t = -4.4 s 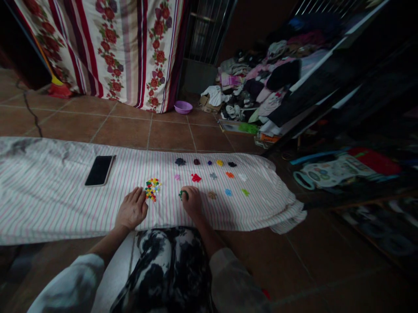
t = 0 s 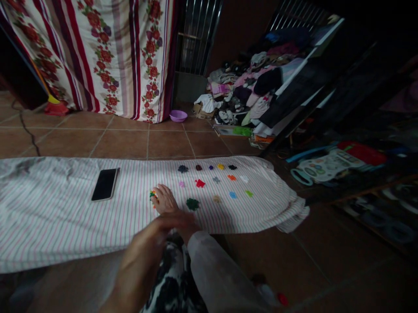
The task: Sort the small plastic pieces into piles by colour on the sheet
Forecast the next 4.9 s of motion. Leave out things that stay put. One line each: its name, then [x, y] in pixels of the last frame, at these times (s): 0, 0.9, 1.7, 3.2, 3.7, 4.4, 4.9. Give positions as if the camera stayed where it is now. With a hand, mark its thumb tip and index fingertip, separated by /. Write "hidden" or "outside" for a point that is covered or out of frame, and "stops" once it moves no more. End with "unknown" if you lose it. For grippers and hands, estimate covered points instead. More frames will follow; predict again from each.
small dark red plastic piece: hidden hidden hidden hidden hidden [165, 190] [182, 184]
left hand: [179, 242]/[185, 226] [151, 222]/[144, 207] [148, 207]/[142, 197] stops
right hand: [153, 198]/[153, 190] [171, 191]/[167, 187] [172, 195]/[165, 190] [158, 195]/[157, 197] [159, 196]/[158, 196] [166, 191]/[165, 190] [182, 185]/[180, 186]

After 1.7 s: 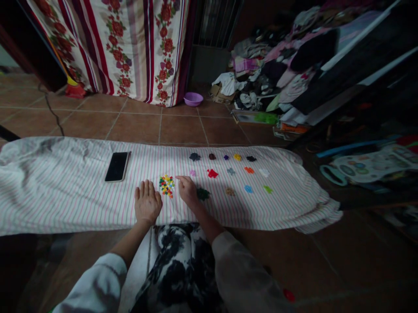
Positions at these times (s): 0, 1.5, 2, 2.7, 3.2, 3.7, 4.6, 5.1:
small dark red plastic piece: hidden hidden hidden [176, 177] [194, 172] [223, 166] hidden hidden
right hand: [182, 182]/[175, 178] [168, 182]/[168, 183] [169, 183]/[168, 183] [176, 179]/[176, 178] [193, 174]/[192, 174] [224, 168]/[220, 165] unknown

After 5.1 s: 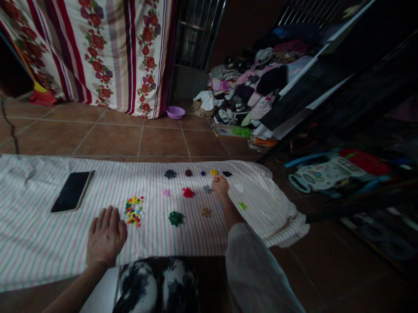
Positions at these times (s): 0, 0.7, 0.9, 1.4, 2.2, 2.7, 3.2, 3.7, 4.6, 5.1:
small dark red plastic piece: hidden [196, 182] [179, 183] [178, 171] [190, 172] hidden hidden hidden hidden hidden

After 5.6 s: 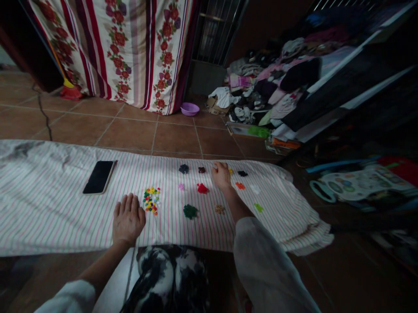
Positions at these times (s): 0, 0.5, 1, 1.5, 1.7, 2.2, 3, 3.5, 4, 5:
small dark purple plastic piece: hidden hidden hidden hidden hidden [154, 199] [176, 187] [211, 175] [213, 173] [216, 170]
right hand: [214, 168]/[212, 165] [170, 196]/[165, 195] [155, 205]/[151, 204] [152, 203]/[149, 205] [152, 203]/[150, 205] [156, 203]/[153, 204] [177, 189]/[174, 189] [212, 178]/[208, 175] unknown

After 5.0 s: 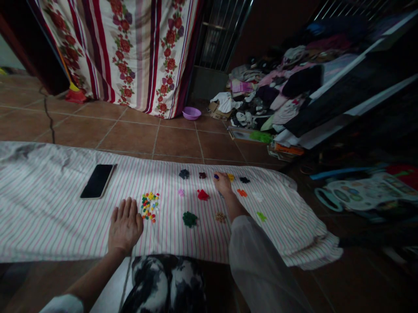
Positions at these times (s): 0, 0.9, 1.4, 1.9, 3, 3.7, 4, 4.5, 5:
small green plastic piece: hidden hidden hidden hidden hidden [146, 201] [153, 201] [182, 201] [192, 211]
right hand: [216, 179]/[213, 175] [214, 178]/[213, 176] [214, 177]/[214, 174] [207, 176]/[204, 171] [150, 203]/[150, 204] [149, 201]/[150, 201] [155, 203]/[153, 201] [185, 205]/[180, 200] [196, 214]/[191, 210]

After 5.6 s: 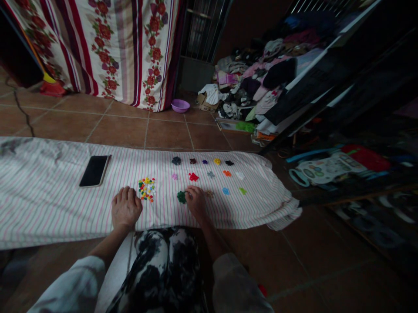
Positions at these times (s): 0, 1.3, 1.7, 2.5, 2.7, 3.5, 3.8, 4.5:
right hand: [188, 193]/[184, 192] [176, 197]/[174, 197] [175, 195]/[173, 197] [175, 195]/[173, 195] [176, 193]/[172, 192] [146, 187]/[143, 186] stops

